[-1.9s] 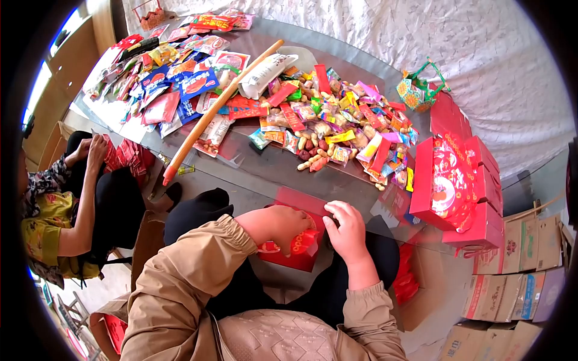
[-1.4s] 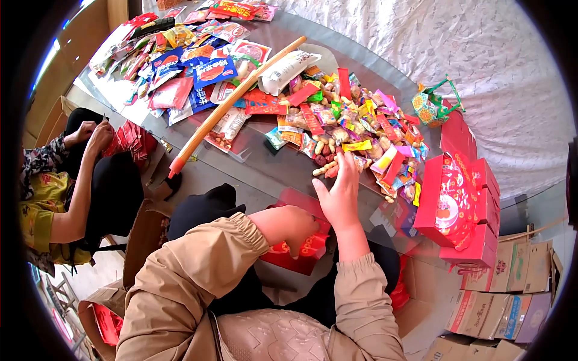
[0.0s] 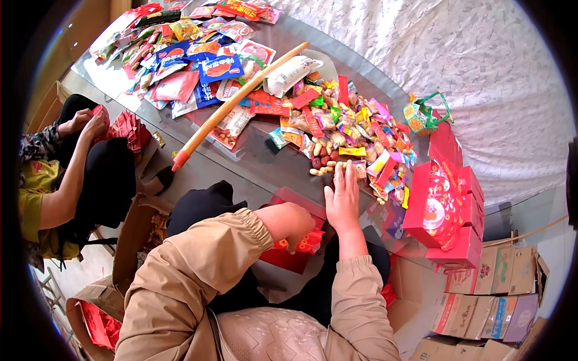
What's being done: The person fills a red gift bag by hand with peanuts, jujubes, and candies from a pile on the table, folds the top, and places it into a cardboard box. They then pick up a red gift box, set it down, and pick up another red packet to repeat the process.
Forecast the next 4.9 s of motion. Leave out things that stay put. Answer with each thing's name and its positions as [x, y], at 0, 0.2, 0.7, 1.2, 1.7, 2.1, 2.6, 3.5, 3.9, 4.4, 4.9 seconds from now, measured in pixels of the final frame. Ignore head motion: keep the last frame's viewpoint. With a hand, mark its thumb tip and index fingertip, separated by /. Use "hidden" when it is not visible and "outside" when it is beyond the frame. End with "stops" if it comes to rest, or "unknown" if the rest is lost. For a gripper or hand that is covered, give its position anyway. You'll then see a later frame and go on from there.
red gift bag with clear window: [305, 242] [304, 242] [302, 245] [321, 230] [325, 230] [327, 229] [334, 209] [349, 187] [363, 196] [341, 207] [314, 238]
handful of peanuts: [333, 165] [330, 167] [331, 177] [361, 179] hidden hidden hidden hidden hidden hidden hidden
left hand: [288, 251]/[304, 229] [289, 250]/[303, 230] [293, 255]/[315, 231] [315, 252]/[337, 232] [314, 254]/[341, 230] [316, 255]/[343, 231] [329, 227]/[353, 205] [330, 159]/[343, 156] [329, 167]/[336, 171] [334, 176]/[340, 183] [333, 208]/[336, 214]
right hand: [328, 187]/[339, 164] [326, 183]/[334, 163] [325, 182]/[331, 174] [356, 186]/[355, 181] [357, 217]/[351, 211] [379, 209]/[362, 212] [383, 205]/[365, 193] [372, 213]/[372, 208] [381, 220]/[378, 218] [379, 228]/[372, 223] [354, 231]/[362, 226]

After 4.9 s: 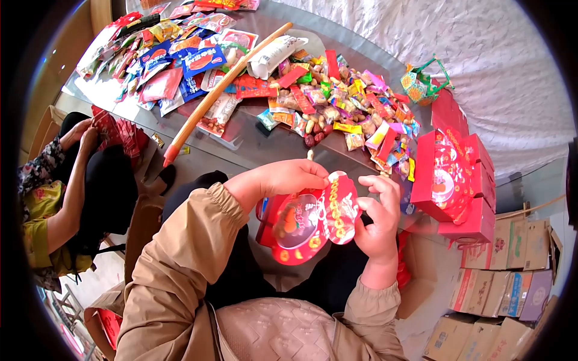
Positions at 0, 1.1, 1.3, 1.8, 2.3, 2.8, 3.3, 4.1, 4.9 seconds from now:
red gift bag with clear window: [312, 219] [306, 212] [305, 214] [311, 215] [316, 209] [309, 211] [305, 208] [306, 209] [348, 167]
clear-wrapped round snack: [355, 141] [355, 141] [355, 141] [355, 141] [350, 155] [376, 176] hidden hidden hidden
left hand: [328, 185]/[332, 191] [328, 215]/[344, 199] [324, 222]/[335, 204] [320, 229]/[325, 203] [329, 220]/[336, 202] [330, 200]/[346, 184] [331, 191]/[347, 189] [332, 191]/[338, 203] [329, 151]/[339, 153]
right hand: [350, 208]/[359, 202] [345, 208]/[352, 201] [345, 212]/[351, 208] [348, 187]/[356, 169] [342, 167]/[351, 151] [391, 176]/[380, 168] [362, 183]/[354, 181] [336, 205]/[338, 189] [377, 184]/[368, 187]

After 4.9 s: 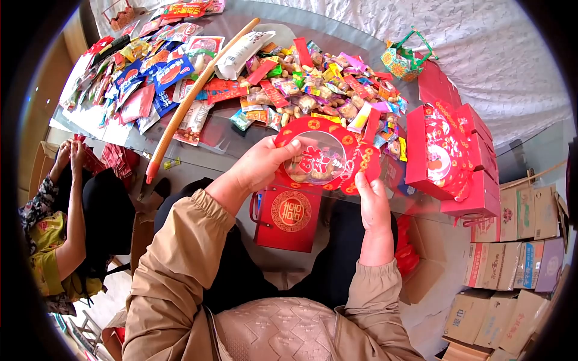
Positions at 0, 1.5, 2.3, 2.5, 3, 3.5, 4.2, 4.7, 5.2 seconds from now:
red gift bag with clear window: [325, 156] [324, 158] [326, 151] [331, 153] [314, 151] [292, 125] [307, 117] [319, 117] [317, 116]
yellow and white candy bar: [360, 117] [360, 117] [360, 117] [360, 117] hidden hidden [370, 109] [384, 110] [389, 120]
left hand: [300, 143]/[314, 143] [308, 159]/[312, 145] [299, 145]/[299, 139] [301, 144]/[302, 138] [302, 145]/[303, 136] [272, 127]/[272, 118] [289, 118]/[288, 111] [297, 115]/[298, 108] [295, 112]/[295, 105]
right hand: [360, 170]/[351, 175] [353, 177]/[344, 165] [367, 165]/[366, 156] [343, 169]/[354, 155] [339, 171]/[354, 157] [334, 165]/[338, 158] [360, 129]/[364, 124] [402, 127]/[401, 122] [405, 131]/[404, 129]

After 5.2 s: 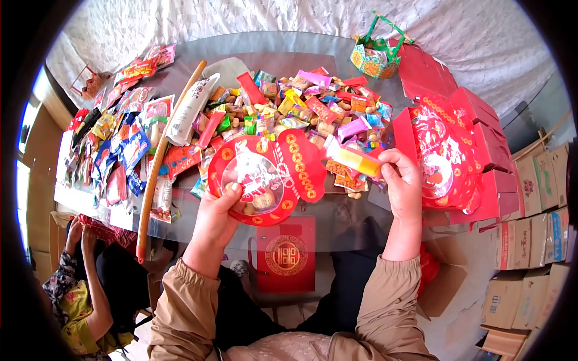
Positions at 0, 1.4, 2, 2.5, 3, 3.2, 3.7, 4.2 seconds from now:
red gift bag with clear window: [265, 178] [273, 186] [276, 185] [272, 190] [275, 190] [275, 194] [275, 195] [260, 188]
yellow and white candy bar: [353, 158] [279, 188] [275, 185] [260, 188] [257, 187] [258, 189] [254, 183] [241, 175]
left hand: [237, 183]/[236, 173] [254, 194]/[252, 182] [258, 198]/[257, 180] [259, 196]/[259, 181] [257, 194]/[259, 183] [260, 196]/[263, 184] [253, 191]/[260, 178] [233, 183]/[237, 177]
right hand: [380, 164]/[377, 161] [321, 180]/[325, 177] [334, 175]/[326, 166] [324, 193]/[310, 183] [316, 190]/[307, 182] [307, 203]/[296, 195] [306, 205]/[293, 177] [363, 153]/[356, 152]

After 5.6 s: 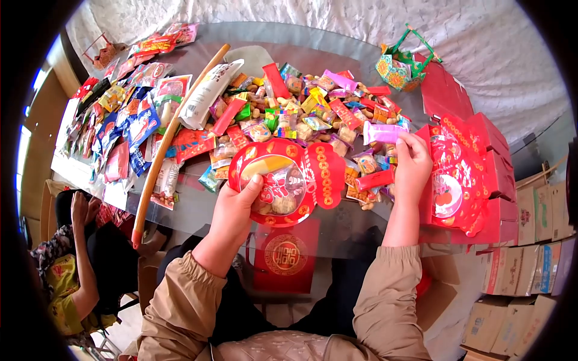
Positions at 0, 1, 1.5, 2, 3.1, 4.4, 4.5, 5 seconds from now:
red gift bag with clear window: [284, 180] [283, 179] [277, 178] [273, 177] [281, 184] [240, 165] [244, 165] [260, 171]
yellow and white candy bar: [266, 166] [262, 161] [258, 161] [254, 160] [267, 171] [218, 153] [222, 155] [239, 158]
purple wrapped candy bar: [384, 134] [285, 174] [283, 173] [277, 174] [278, 189] [239, 165] [242, 166] [258, 170]
small orange and white snack packet: [350, 172] hidden hidden hidden hidden [346, 171] [345, 171] [363, 160]
left hand: [257, 173]/[262, 168] [255, 171]/[261, 164] [249, 172]/[256, 163] [246, 171]/[253, 164] [267, 184]/[267, 168] [220, 164]/[221, 153] [224, 167]/[224, 154] [239, 169]/[240, 157]
right hand: [399, 140]/[399, 135] [341, 174]/[333, 164] [338, 172]/[326, 157] [335, 177]/[324, 164] [306, 195]/[303, 179] [346, 178]/[349, 162] [346, 180]/[349, 157] [354, 164]/[358, 155]

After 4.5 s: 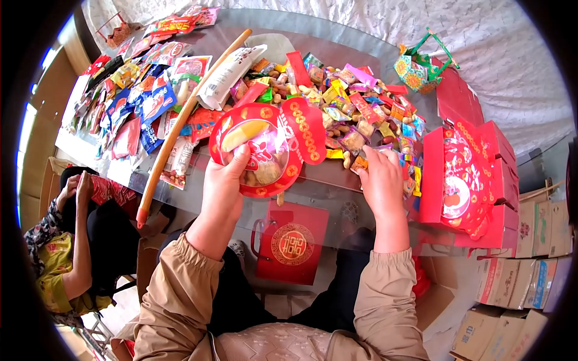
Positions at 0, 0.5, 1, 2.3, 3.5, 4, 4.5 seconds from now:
red gift bag with clear window: [266, 147] [282, 154] [311, 166] [308, 167] [312, 171] [312, 176] [317, 174]
yellow and white candy bar: [244, 134] [262, 140] [293, 149] [298, 151] [301, 156] [302, 161] [306, 158]
purple wrapped candy bar: [264, 148] [280, 153] [309, 168] [304, 171] [308, 177] [309, 181] [314, 179]
small orange and white snack packet: [361, 163] [379, 155] [378, 148] hidden hidden hidden hidden
left hand: [246, 147]/[246, 134] [262, 150]/[262, 138] [290, 162]/[290, 150] [290, 175]/[292, 160] [293, 173]/[289, 171] [297, 173]/[298, 156] [302, 171]/[301, 154]
right hand: [362, 172]/[368, 149] [373, 156]/[376, 149] [380, 151]/[383, 140] [369, 175]/[361, 175] [357, 181]/[341, 177] [347, 187]/[337, 181] [353, 184]/[345, 184]

